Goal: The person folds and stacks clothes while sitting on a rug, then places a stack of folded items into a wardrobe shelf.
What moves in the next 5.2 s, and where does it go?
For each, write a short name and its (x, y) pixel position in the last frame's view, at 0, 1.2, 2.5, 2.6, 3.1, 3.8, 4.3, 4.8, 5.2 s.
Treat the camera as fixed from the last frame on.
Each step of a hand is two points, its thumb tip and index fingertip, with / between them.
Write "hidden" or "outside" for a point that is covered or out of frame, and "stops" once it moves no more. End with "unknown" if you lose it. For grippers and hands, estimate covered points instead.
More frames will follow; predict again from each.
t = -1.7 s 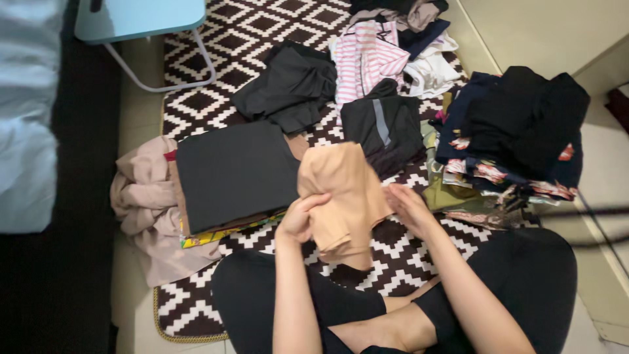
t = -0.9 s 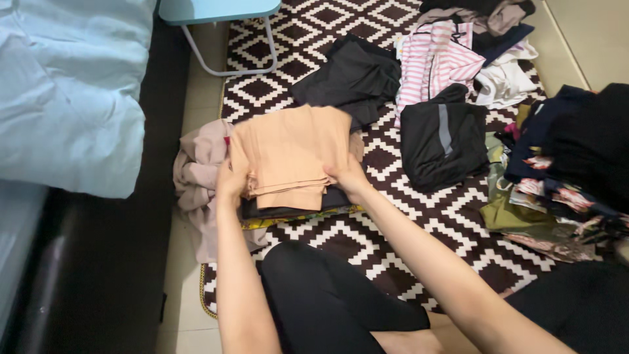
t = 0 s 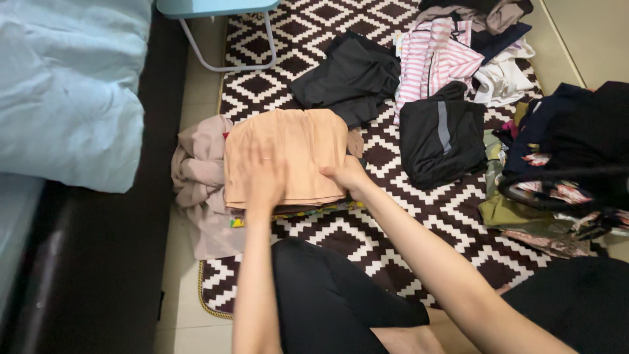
peach folded garment: (287, 157) (368, 176) stops
black garment with grey stripe: (442, 138) (442, 141) (315, 147) (298, 159) (299, 158) (293, 169) stops
pink striped shirt: (432, 59) (432, 59) (432, 59) (432, 59) (432, 59) (432, 59) (432, 59) (460, 61) (460, 95)
left hand: (284, 161)/(266, 136) (381, 183)/(368, 172) (304, 146)/(267, 145) (284, 155)/(253, 155) (289, 146)/(261, 124) (298, 153)/(277, 133) (411, 191)/(410, 173) (420, 196)/(411, 164) (414, 170)/(401, 155)
right hand: (322, 167)/(325, 160) (439, 182)/(432, 165) (357, 136)/(370, 130) (329, 158)/(347, 142) (306, 152)/(311, 126) (331, 171)/(338, 145) (419, 177)/(429, 154) (434, 126)/(446, 86) (461, 148)/(457, 126)

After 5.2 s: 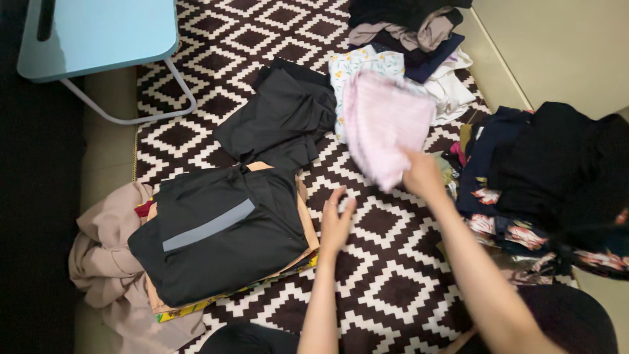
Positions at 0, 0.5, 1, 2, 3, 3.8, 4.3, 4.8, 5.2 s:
pink striped shirt: (386, 126) (377, 168) (276, 120) stops
charcoal black garment: (403, 10) (403, 10) (403, 10) outside (437, 90) (417, 181) (419, 171) (388, 248) (345, 266)
taupe and black clothes bundle: (411, 33) (411, 33) (411, 33) (415, 40) (407, 144) (420, 255) (357, 344) stops
navy folded garment: (432, 59) (432, 59) (432, 59) (421, 84) (388, 183) (395, 223) (401, 261) stops
white garment: (449, 92) (449, 92) (449, 92) (433, 119) (407, 201) (424, 279) (436, 292) stops
left hand: (360, 203)/(346, 185) (376, 162)/(354, 139) (359, 144)/(340, 119) (378, 33)/(356, 62) (397, 117)/(366, 103) (443, 138)/(422, 91) (356, 167)/(365, 156) (358, 216)/(341, 181) (314, 203)/(315, 191)
right hand: (405, 169)/(398, 145) (390, 196)/(395, 157) (403, 117)/(426, 111) (460, 38)/(459, 63) (423, 164)/(424, 159) (399, 217)/(411, 213) (453, 201)/(464, 187) (412, 202)/(406, 168) (365, 219)/(358, 220)

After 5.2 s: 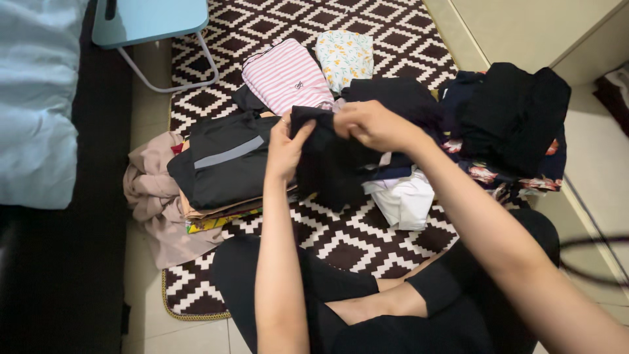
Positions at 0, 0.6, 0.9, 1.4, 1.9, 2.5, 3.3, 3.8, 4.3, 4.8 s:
charcoal black garment: (332, 157) (287, 127) (333, 116) (365, 134) (341, 179) (255, 164) (217, 155) stops
left hand: (313, 122)/(314, 114) (249, 165)/(251, 166) (290, 169)/(305, 154) (278, 168)/(308, 157) (297, 160)/(330, 155) (185, 168)/(230, 144) (233, 153)/(211, 137) (275, 155)/(259, 141) (379, 155)/(380, 144) (379, 156)/(385, 147)
right hand: (350, 132)/(344, 131) (281, 101)/(258, 73) (384, 80)/(378, 46) (425, 108)/(420, 79) (332, 161)/(322, 133) (305, 136)/(300, 131) (239, 158)/(234, 133) (376, 130)/(380, 93) (394, 121)/(393, 95) (415, 100)/(410, 91)

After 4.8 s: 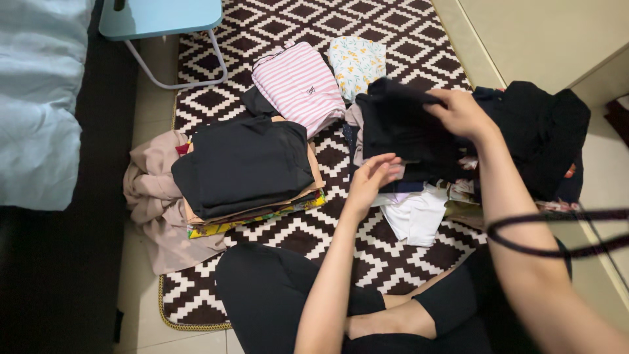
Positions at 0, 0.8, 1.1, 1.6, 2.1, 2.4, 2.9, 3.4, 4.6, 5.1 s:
black folded garment: (408, 118) (285, 193) (239, 157) (236, 157) (236, 157) (236, 157) hidden hidden hidden hidden
black folded garment: hidden (406, 122) (406, 122) (406, 122) (394, 115) (352, 111) (237, 149) (236, 159) stops
taupe and black clothes bundle: (359, 138) (359, 138) (359, 138) (359, 138) (359, 138) (359, 138) (359, 138) (359, 138) (429, 71) (397, 78)
left hand: (388, 163)/(394, 155) (219, 179)/(241, 162) (197, 163)/(182, 160) (246, 161)/(222, 142) (348, 175)/(337, 156) (318, 146)/(304, 134) (201, 151)/(188, 149) (214, 158)/(186, 149) (364, 170)/(358, 158) (355, 160)/(356, 162)
right hand: (427, 109)/(422, 100) (333, 160)/(326, 153) (281, 146)/(284, 133) (344, 134)/(342, 119) (414, 111)/(417, 93) (399, 83)/(395, 70) (276, 122)/(284, 109) (358, 149)/(369, 117) (456, 58)/(460, 49) (376, 183)/(377, 148)

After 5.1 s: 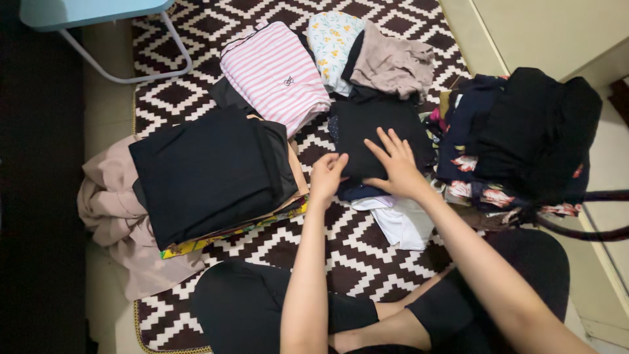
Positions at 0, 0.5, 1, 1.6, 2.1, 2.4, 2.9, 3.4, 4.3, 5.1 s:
black folded garment: (378, 138) (387, 144) (377, 165) (388, 159) (341, 173) (342, 217) (176, 128) (208, 143) (203, 159) (203, 159)
navy polka dot garment: (334, 128) (334, 128) (334, 128) (334, 128) (334, 128) (334, 128) (334, 128) (334, 128) (376, 139) (384, 124)
left hand: (345, 156)/(346, 158) (323, 159)/(345, 148) (354, 164)/(379, 153) (355, 162)/(355, 149) (348, 171)/(321, 155) (307, 166)/(290, 141) (115, 188)/(114, 161) (158, 163)/(119, 152) (349, 150)/(359, 151) (387, 136)/(386, 123)
right hand: (369, 183)/(369, 144) (392, 156)/(384, 149) (396, 147)/(407, 126) (426, 137)/(426, 113) (369, 185)/(371, 146) (345, 181)/(331, 171) (231, 72)/(216, 62) (270, 124)/(276, 113) (380, 151)/(379, 141) (420, 106)/(399, 119)

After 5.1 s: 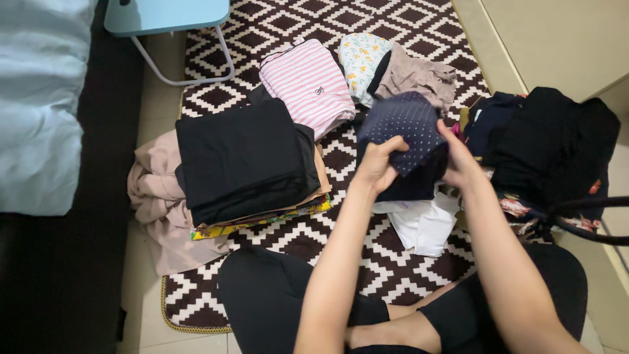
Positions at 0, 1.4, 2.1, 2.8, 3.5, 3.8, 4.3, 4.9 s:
navy polka dot garment: (403, 133) (167, 143) (167, 143) (167, 143) (167, 143) (167, 143) (167, 143) (174, 144)
black folded garment: (403, 185) (396, 139) (351, 187) (240, 153) (251, 148) (251, 148) (251, 148) (263, 148)
left hand: (406, 146)/(405, 134) (269, 173)/(260, 161) (341, 165)/(347, 157) (198, 150)/(190, 159) (205, 184)/(204, 197) (206, 189)/(188, 201) (208, 204)/(199, 218) (199, 164)/(210, 163)
right hand: (438, 123)/(418, 134) (385, 164)/(388, 144) (429, 187)/(401, 155) (252, 131)/(259, 107) (315, 147)/(312, 160) (306, 152)/(306, 162) (305, 152)/(306, 157) (310, 154)/(306, 159)

